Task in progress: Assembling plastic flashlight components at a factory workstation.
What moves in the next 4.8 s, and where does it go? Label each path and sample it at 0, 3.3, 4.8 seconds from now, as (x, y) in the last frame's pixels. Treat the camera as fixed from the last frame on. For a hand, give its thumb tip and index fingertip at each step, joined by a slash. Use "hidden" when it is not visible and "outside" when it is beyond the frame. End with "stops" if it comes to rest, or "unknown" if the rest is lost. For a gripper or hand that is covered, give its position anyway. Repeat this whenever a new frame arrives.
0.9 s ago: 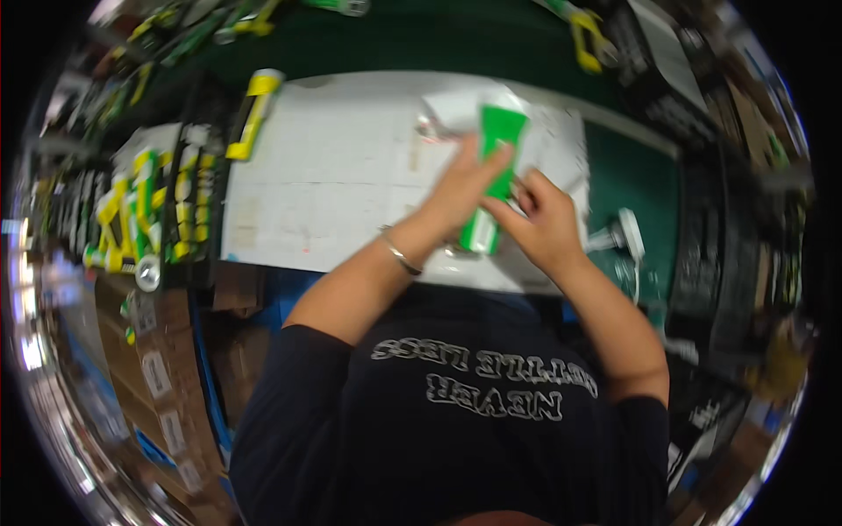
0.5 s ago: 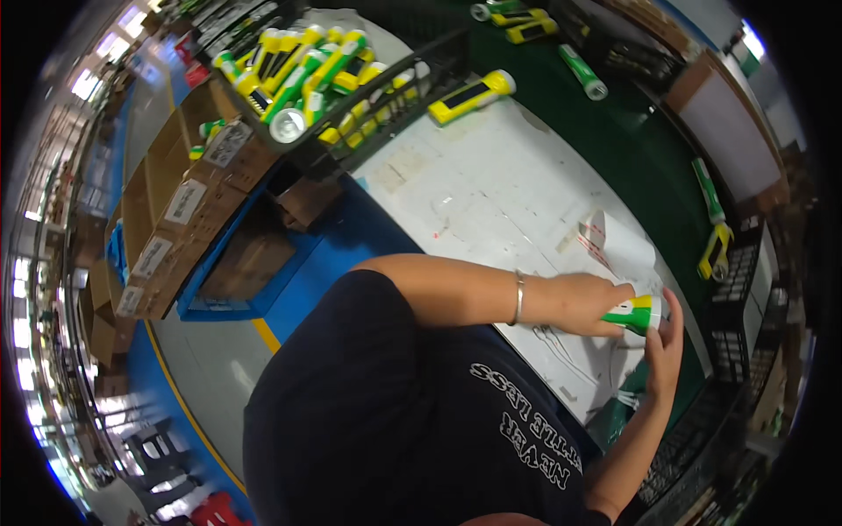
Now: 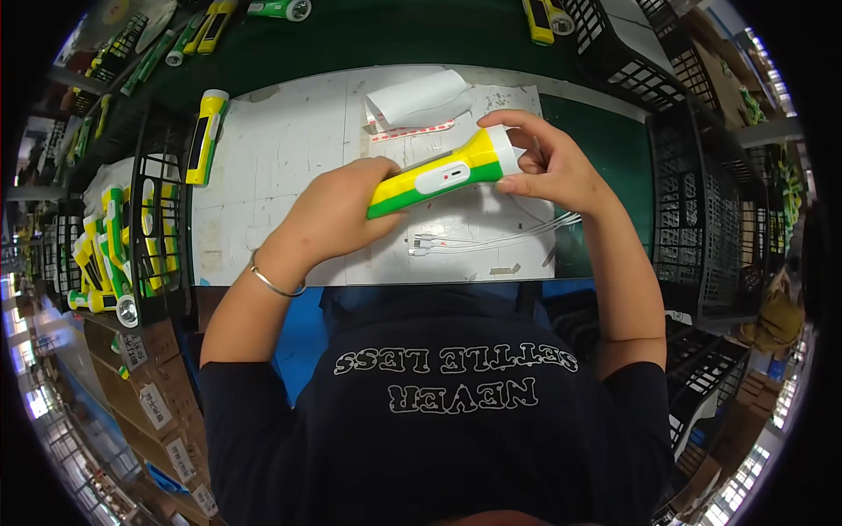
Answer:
green and yellow flashlight: (537, 20) (427, 104) (435, 171)
left hand: (394, 217)/(393, 181) (406, 54)/(449, 60) (459, 143)/(457, 142)
right hand: (500, 193)/(482, 129) (475, 152)/(422, 165) (455, 194)/(493, 195)

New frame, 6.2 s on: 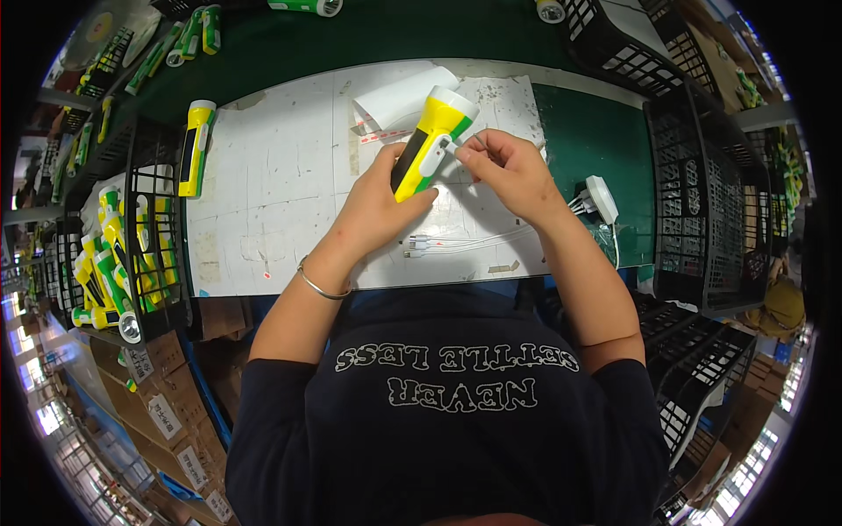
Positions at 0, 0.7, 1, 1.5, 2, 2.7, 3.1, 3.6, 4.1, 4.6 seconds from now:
green and yellow flashlight: (429, 147) (341, 98) (92, 205) (116, 233) hidden hidden hidden hidden hidden hidden
green and yellow flashlight: (549, 9) (549, 9) (549, 9) outside (462, 99) (438, 158) (440, 171) (405, 154) (418, 181) (431, 191)
white charging cable: (455, 151) (450, 179) (480, 191) stops
thin metal tool: (476, 139) hidden hidden hidden hidden (480, 177) (457, 231) (428, 295) hidden hidden
left hand: (430, 197)/(410, 155) (359, 142)/(317, 105) (112, 216)/(91, 219) (127, 229)/(97, 236) (482, 84)/(484, 72) (432, 105)/(468, 121) (450, 130)/(458, 135) (372, 94)/(419, 113) (447, 155)/(436, 147) (392, 249)/(386, 203)
right hand: (460, 157)/(462, 164) (458, 186)/(463, 187) (517, 35)/(535, 25) (548, 14)/outside (463, 18)/(495, 41) (496, 184)/(498, 190) (458, 213)/(472, 210) (437, 307)/(460, 295) (479, 148)/(502, 151) (487, 203)/(469, 131)

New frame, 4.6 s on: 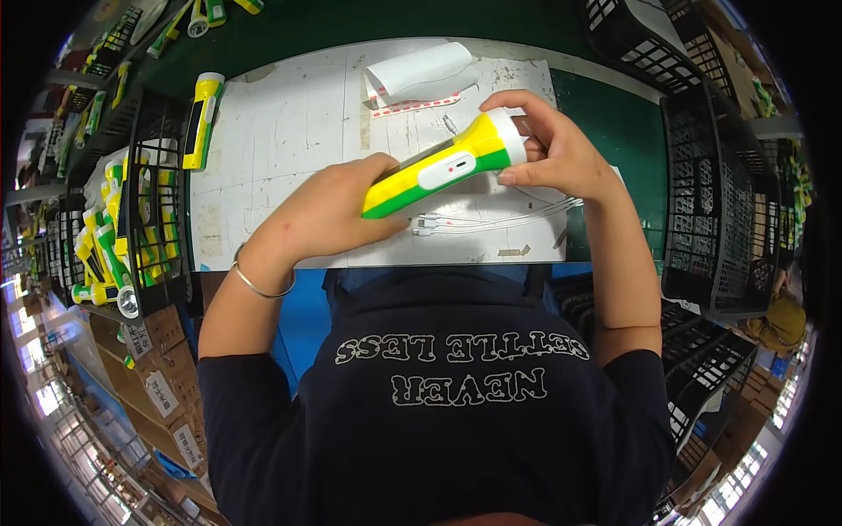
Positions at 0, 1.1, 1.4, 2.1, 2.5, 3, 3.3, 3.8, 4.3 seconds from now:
green and yellow flashlight: (443, 167) (467, 110) (359, 74) hidden hidden hidden hidden hidden hidden
green and yellow flashlight: outside outside outside outside outside (411, 37) (437, 105) (452, 122) (435, 128)
white charging cable: (526, 193) (480, 126) (474, 144) (470, 157) stops
thin metal tool: hidden (500, 121) hidden hidden hidden (514, 160) (516, 189) (478, 159) hidden
left hand: (399, 227)/(395, 180) (443, 161)/(430, 98) (390, 124)/(351, 73) (150, 84)/(126, 77) outside (403, 3)/(429, 25) (426, 67)/(451, 85) (455, 82)/(470, 94) (408, 74)/(446, 91)
right hand: (500, 183)/(484, 109) (483, 129)/(482, 142) (481, 155)/(488, 165) (485, 157)/(480, 145) (485, 197)/(485, 178) (491, 163)/(487, 148) (494, 195)/(493, 173) (488, 168)/(498, 169) (440, 247)/(473, 239)

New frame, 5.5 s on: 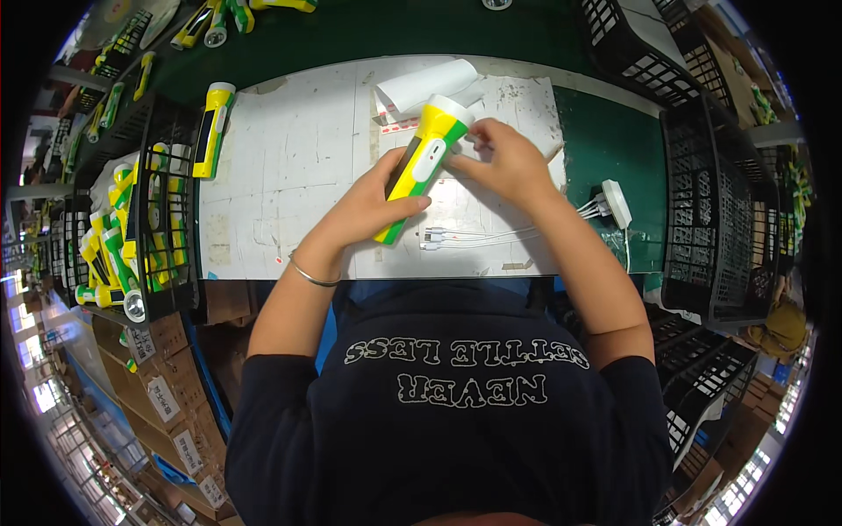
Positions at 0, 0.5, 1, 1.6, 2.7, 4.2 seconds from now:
green and yellow flashlight: (420, 167) (443, 150) (441, 136) (103, 204) hidden hidden
green and yellow flashlight: (496, 4) (496, 4) (496, 4) (496, 4) (459, 186) (448, 168)
white charging cable: hidden (467, 149) (465, 146) (485, 194) hidden hidden
left hand: (434, 209)/(424, 164) (446, 192)/(429, 139) (431, 180)/(413, 122) (121, 221)/(104, 227) (458, 129)/(510, 156) (449, 125)/(459, 127)
right hand: (461, 162)/(473, 136) (469, 155)/(476, 161) (464, 150)/(471, 162) (486, 79)/(490, 70) (509, 124)/(477, 102) (446, 202)/(491, 201)

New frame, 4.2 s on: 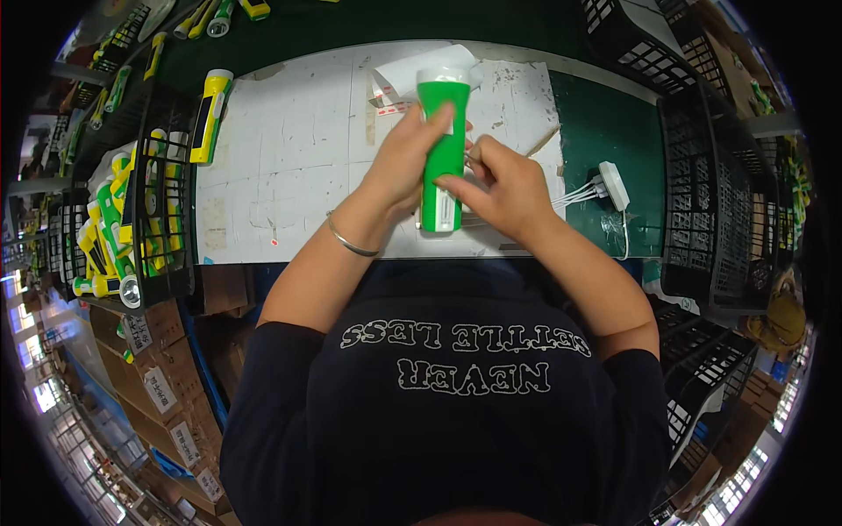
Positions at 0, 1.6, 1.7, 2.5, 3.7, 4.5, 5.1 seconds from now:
green and yellow flashlight: (443, 151) (432, 141) (433, 140) (149, 116) hidden hidden hidden
green and yellow flashlight: (209, 117) (209, 117) (209, 117) (209, 117) (386, 153) (386, 229) (356, 210)
white plastic bezel ring: hidden hidden hidden hidden (386, 137) (439, 158) (467, 153)
white charging cable: hidden (459, 142) (459, 142) (508, 133) hidden hidden hidden
thin metal tool: hidden (486, 125) (486, 125) (528, 131) hidden (527, 117) (527, 117)
left hand: (444, 106)/(454, 109) (441, 172)/(419, 114) (442, 172)/(420, 113) (173, 126)/(130, 116) (422, 194)/(416, 140) (378, 234)/(419, 249) (354, 181)/(380, 194)
right hand: (441, 182)/(487, 181) (460, 144)/(466, 150) (461, 145)/(467, 151) (509, 139)/(523, 124) (464, 176)/(465, 114) (445, 184)/(428, 143) (472, 158)/(466, 118)

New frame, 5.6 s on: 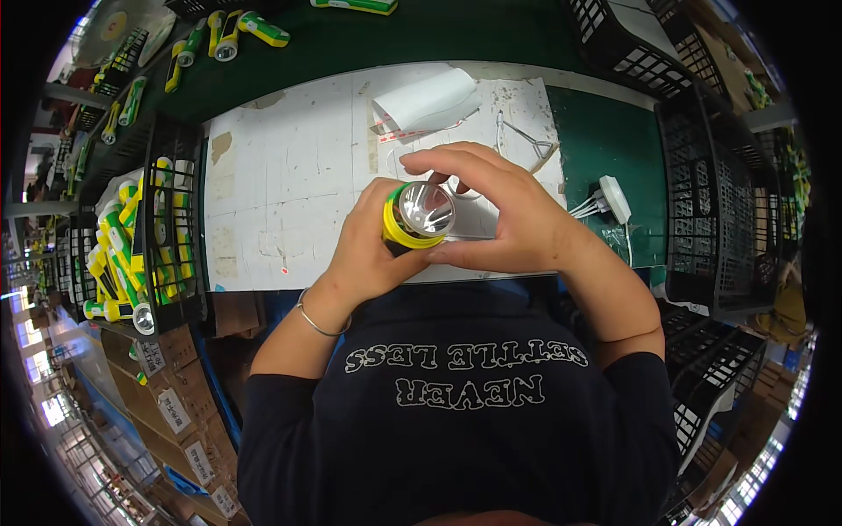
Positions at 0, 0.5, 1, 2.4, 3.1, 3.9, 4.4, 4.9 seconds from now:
green and yellow flashlight: (410, 224) (407, 215) (389, 219) (327, 199) (353, 191) (342, 195) (387, 210) (371, 193)
clear round lens: (401, 159) (401, 159) (401, 159) (401, 159) (401, 159) (445, 224) (405, 199) (393, 182)
silver reflector cup: (426, 208) (428, 212) (415, 217) (354, 194) (373, 185) (361, 185) (405, 205) (390, 184)
left hand: (433, 251)/(418, 193) (420, 239)/(425, 167) (408, 243)/(415, 170) (361, 218)/(358, 156) (378, 211)/(371, 152) (368, 209)/(362, 149) (417, 238)/(409, 164) (388, 214)/(391, 150)
right hand: (441, 255)/(410, 162) (437, 251)/(403, 172) (419, 256)/(378, 181) (415, 172)/(417, 149) (441, 132)/(448, 127) (458, 223)/(462, 213) (392, 190)/(445, 183) (474, 197)/(478, 186)

